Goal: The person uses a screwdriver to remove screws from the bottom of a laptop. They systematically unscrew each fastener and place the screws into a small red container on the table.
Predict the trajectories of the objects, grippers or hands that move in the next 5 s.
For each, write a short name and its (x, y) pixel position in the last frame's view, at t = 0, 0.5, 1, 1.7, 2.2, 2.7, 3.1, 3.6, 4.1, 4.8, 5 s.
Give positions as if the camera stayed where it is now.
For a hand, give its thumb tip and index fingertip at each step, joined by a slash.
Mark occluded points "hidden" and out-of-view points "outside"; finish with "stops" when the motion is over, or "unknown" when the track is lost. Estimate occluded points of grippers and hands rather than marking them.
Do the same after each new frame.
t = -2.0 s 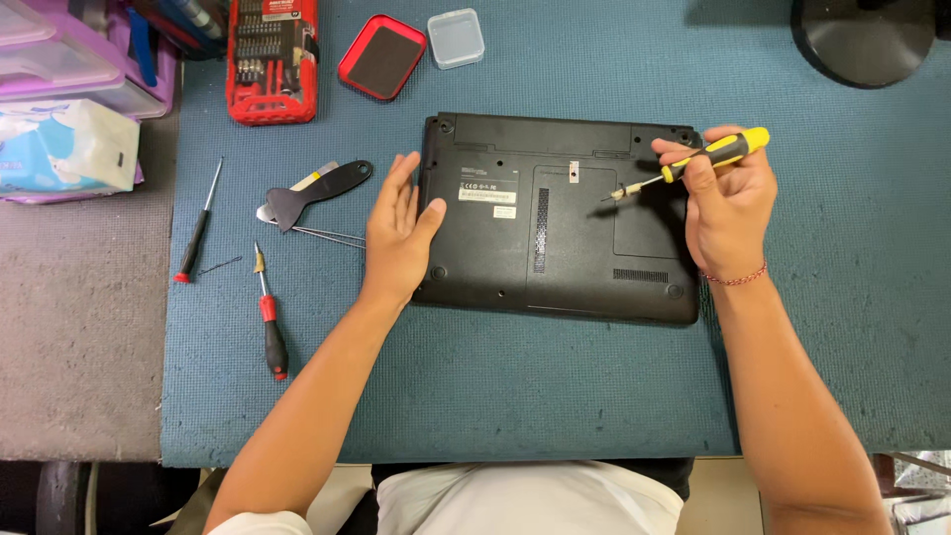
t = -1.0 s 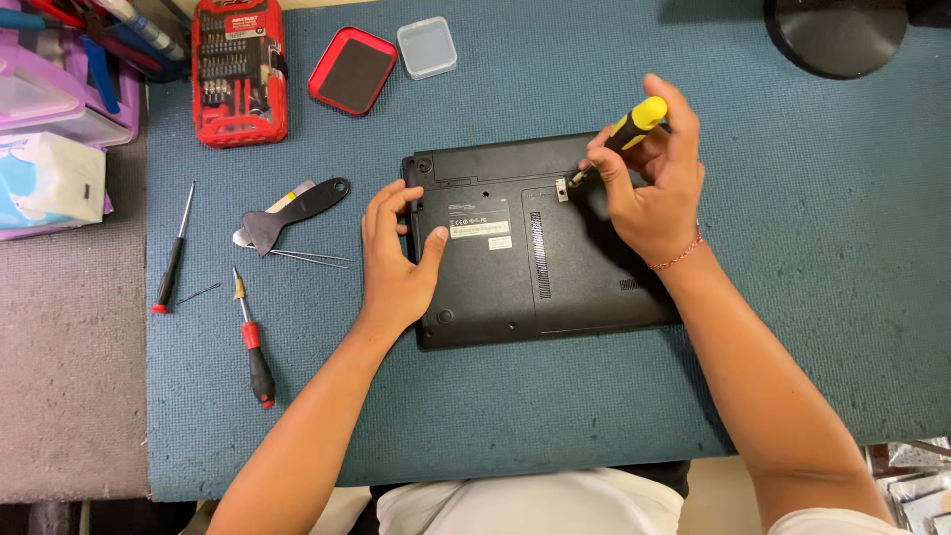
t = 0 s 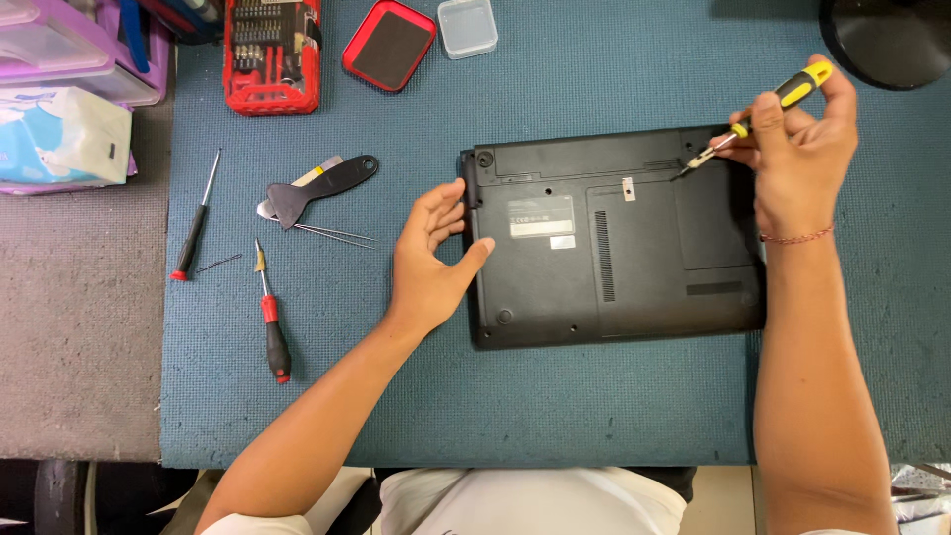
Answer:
black laptop: (612, 236) (647, 246) (651, 246) stops
yellow and black screwdriver: (765, 110) (799, 113) (603, 159) (535, 181) (545, 200) (534, 191) (516, 185) (531, 199) (531, 194) (535, 198) (531, 205)
left hand: (487, 242)/(459, 188) (521, 275)/(501, 215) (523, 275)/(498, 214) (523, 278)/(494, 207) (539, 239)/(571, 220) (588, 205)/(512, 183) (548, 189)/(497, 190) (575, 199)/(511, 199) (530, 178)/(546, 175) (579, 224)/(543, 178) (519, 193)/(568, 190)
right hand: (763, 93)/(808, 67) (803, 91)/(846, 71) (573, 168)/(631, 105) (507, 197)/(553, 132) (534, 210)/(534, 195) (520, 205)/(527, 197) (504, 220)/(514, 182) (510, 220)/(519, 199) (511, 223)/(533, 161) (514, 213)/(519, 201) (534, 209)/(535, 173)

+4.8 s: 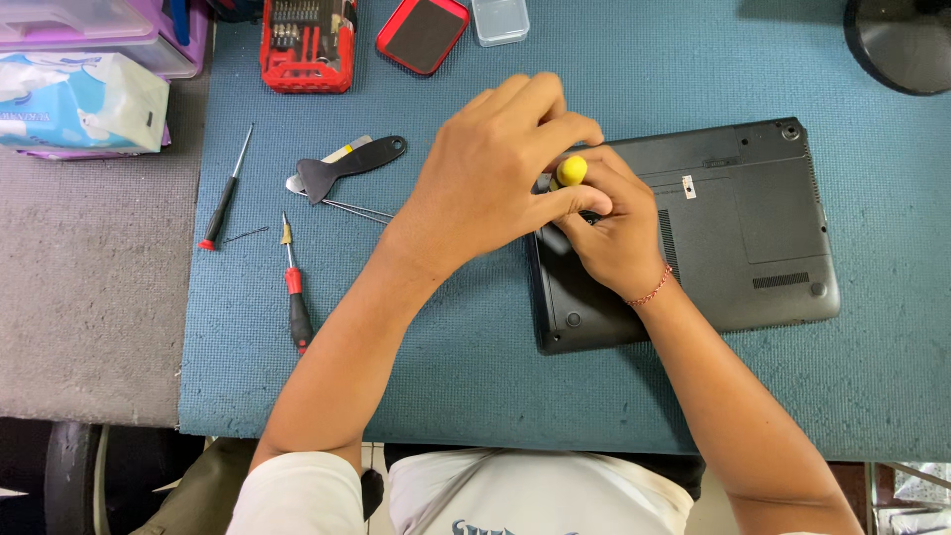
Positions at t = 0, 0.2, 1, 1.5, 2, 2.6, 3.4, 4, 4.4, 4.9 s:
black laptop: (676, 235) (676, 235) (676, 235) (676, 235) (676, 235) (676, 235) (676, 235) (679, 236) (671, 233) (615, 252)
yellow and black screwdriver: (569, 172) (565, 178) (601, 143) (659, 133) (640, 151) (643, 157) (642, 150) (890, 167) (884, 169) (800, 205)
left hand: (615, 195)/(582, 148) (556, 163)/(607, 160) (595, 158)/(579, 102) (557, 190)/(549, 182) (551, 166)/(538, 158) (558, 185)/(560, 160) (578, 137)/(572, 125) (554, 234)/(514, 156) (572, 236)/(533, 153) (532, 251)/(485, 168)
right hand: (544, 190)/(550, 179) (565, 186)/(568, 150) (579, 175)/(596, 123) (646, 145)/(676, 91) (639, 148)/(652, 123) (652, 140)/(641, 150) (669, 138)/(638, 143) (857, 173)/(868, 149) (869, 182)/(880, 153) (784, 221)/(789, 186)

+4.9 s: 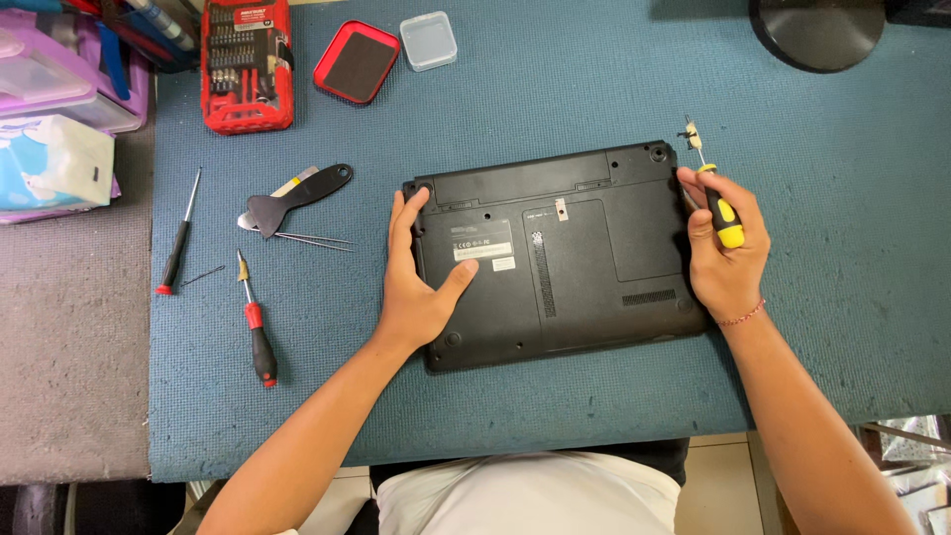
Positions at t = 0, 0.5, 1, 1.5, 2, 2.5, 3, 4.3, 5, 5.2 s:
yellow and black screwdriver: (715, 193) (720, 176) (505, 157) (501, 176) (490, 196) (479, 189) (484, 187) (489, 171) (487, 176) (477, 172)
left hand: (476, 264)/(423, 190) (456, 247)/(412, 188) (451, 245)/(419, 193) (451, 244)/(419, 192) (441, 220)/(432, 171) (528, 199)/(462, 189) (534, 190)/(452, 184) (515, 165)/(490, 147) (499, 186)/(520, 139) (515, 174)/(486, 141)
right hand: (702, 209)/(704, 176) (702, 176)/(710, 156) (479, 174)/(489, 165) (475, 191)/(493, 182) (475, 210)/(474, 206) (465, 214)/(481, 181) (471, 215)/(480, 176) (463, 215)/(475, 183) (502, 190)/(490, 176) (468, 210)/(474, 183)

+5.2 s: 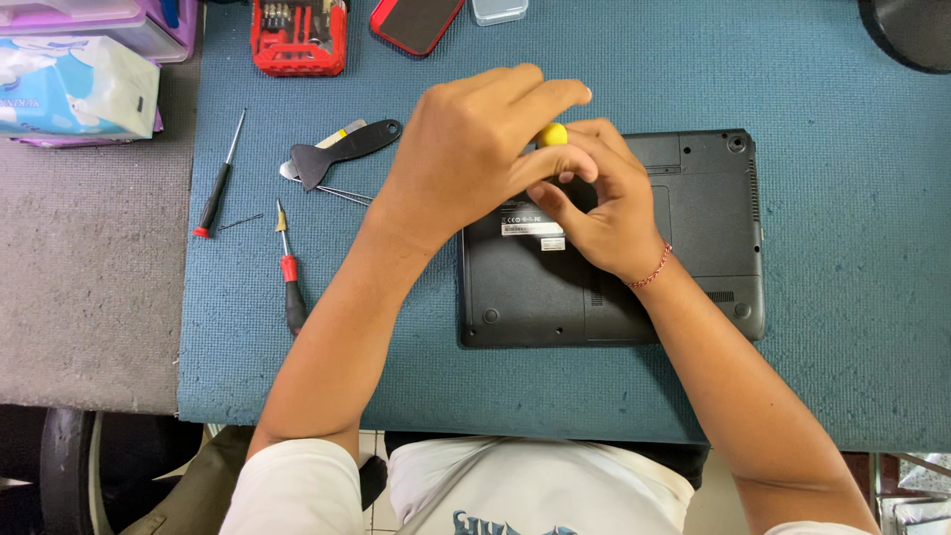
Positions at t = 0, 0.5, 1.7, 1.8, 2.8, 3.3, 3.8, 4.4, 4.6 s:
black laptop: (612, 239) (612, 239) (612, 239) (612, 239) (612, 239) (617, 240) (623, 236) (580, 244) (578, 246)
yellow and black screwdriver: (551, 140) (545, 154) (641, 108) (645, 108) (659, 117) (760, 84) (810, 111) (746, 137) (748, 135)
left hand: (598, 145)/(572, 105) (625, 193)/(599, 68) (520, 166)/(530, 155) (538, 146)/(533, 156) (566, 148)/(573, 120) (584, 240)/(577, 144) (576, 262)/(540, 178) (507, 221)/(475, 136) (499, 209)/(472, 137)
right hand: (531, 181)/(541, 152) (544, 179)/(542, 163) (628, 124)/(661, 69) (632, 122)/(662, 90) (634, 119)/(672, 101) (747, 84)/(772, 37) (836, 96)/(822, 79) (775, 124)/(757, 114) (777, 122)/(759, 112)

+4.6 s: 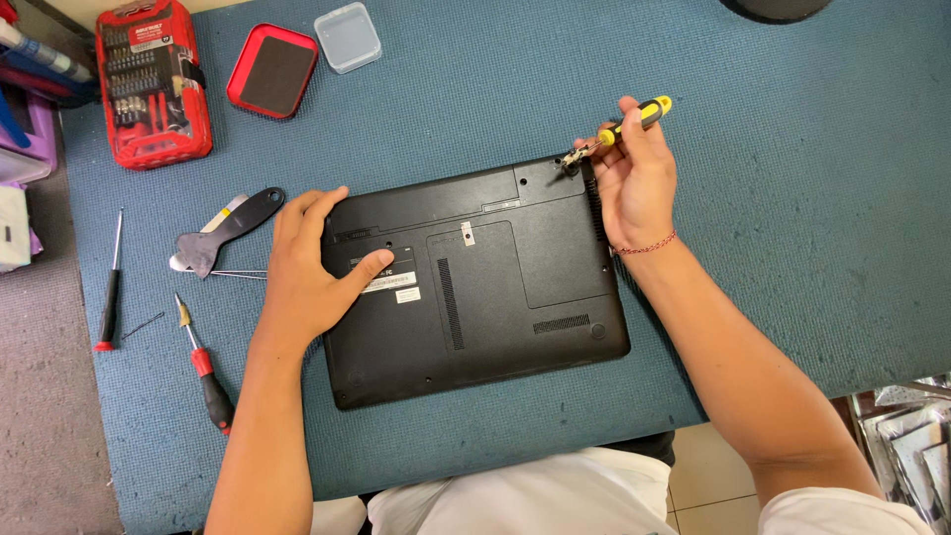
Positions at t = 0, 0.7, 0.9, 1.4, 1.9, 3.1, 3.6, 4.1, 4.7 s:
yellow and black screwdriver: (618, 128) (701, 154) (718, 178) (725, 158) (629, 106) (596, 137) (588, 129) (596, 115) (579, 117)
left hand: (389, 258)/(344, 194) (391, 259)/(346, 194) (391, 260)/(346, 193) (392, 257)/(348, 193) (392, 258)/(348, 192) (393, 261)/(349, 193) (533, 202)/(568, 148) (654, 138)/(650, 51) (619, 123)/(611, 98)
right hand: (637, 112)/(624, 104) (688, 157)/(687, 127) (707, 180)/(714, 154) (706, 161)/(771, 105) (604, 125)/(652, 63) (561, 155)/(588, 131) (596, 153)/(575, 115) (605, 158)/(594, 135) (569, 165)/(587, 105)

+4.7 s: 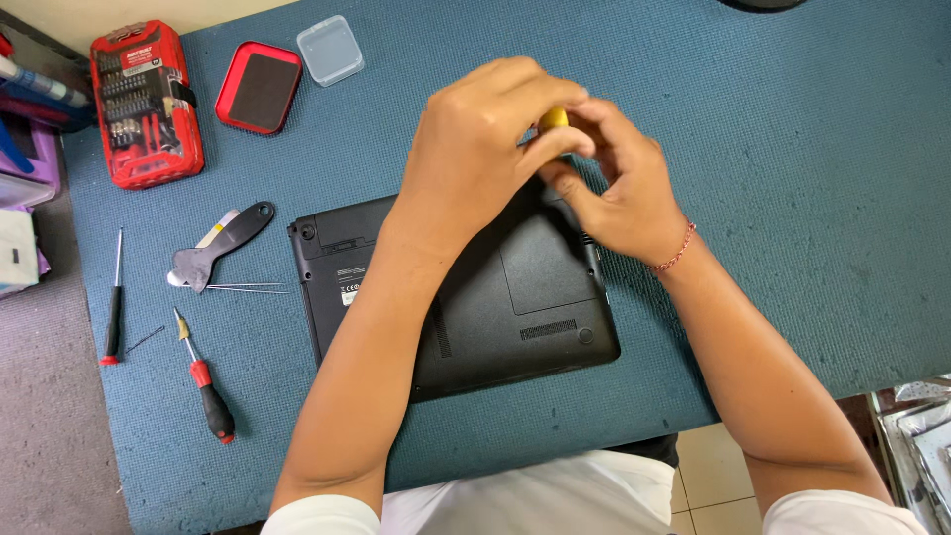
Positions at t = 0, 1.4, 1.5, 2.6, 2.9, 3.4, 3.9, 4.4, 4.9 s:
yellow and black screwdriver: (553, 122) (646, 91) (642, 94) (620, 130) (613, 140) (613, 142) (629, 117) (627, 100) (636, 91)
left hand: (588, 127)/(579, 103) (545, 179)/(543, 164) (543, 167)/(539, 171) (534, 157)/(530, 160) (528, 159)/(529, 156) (523, 152)/(529, 156) (532, 158)/(540, 136) (505, 248)/(464, 160) (507, 279)/(450, 183)
right hand: (549, 168)/(563, 108) (638, 104)/(655, 57) (634, 108)/(653, 58) (600, 136)/(631, 114) (592, 146)/(625, 124) (590, 148)/(625, 126) (615, 133)/(650, 94) (624, 101)/(633, 97) (644, 85)/(641, 89)

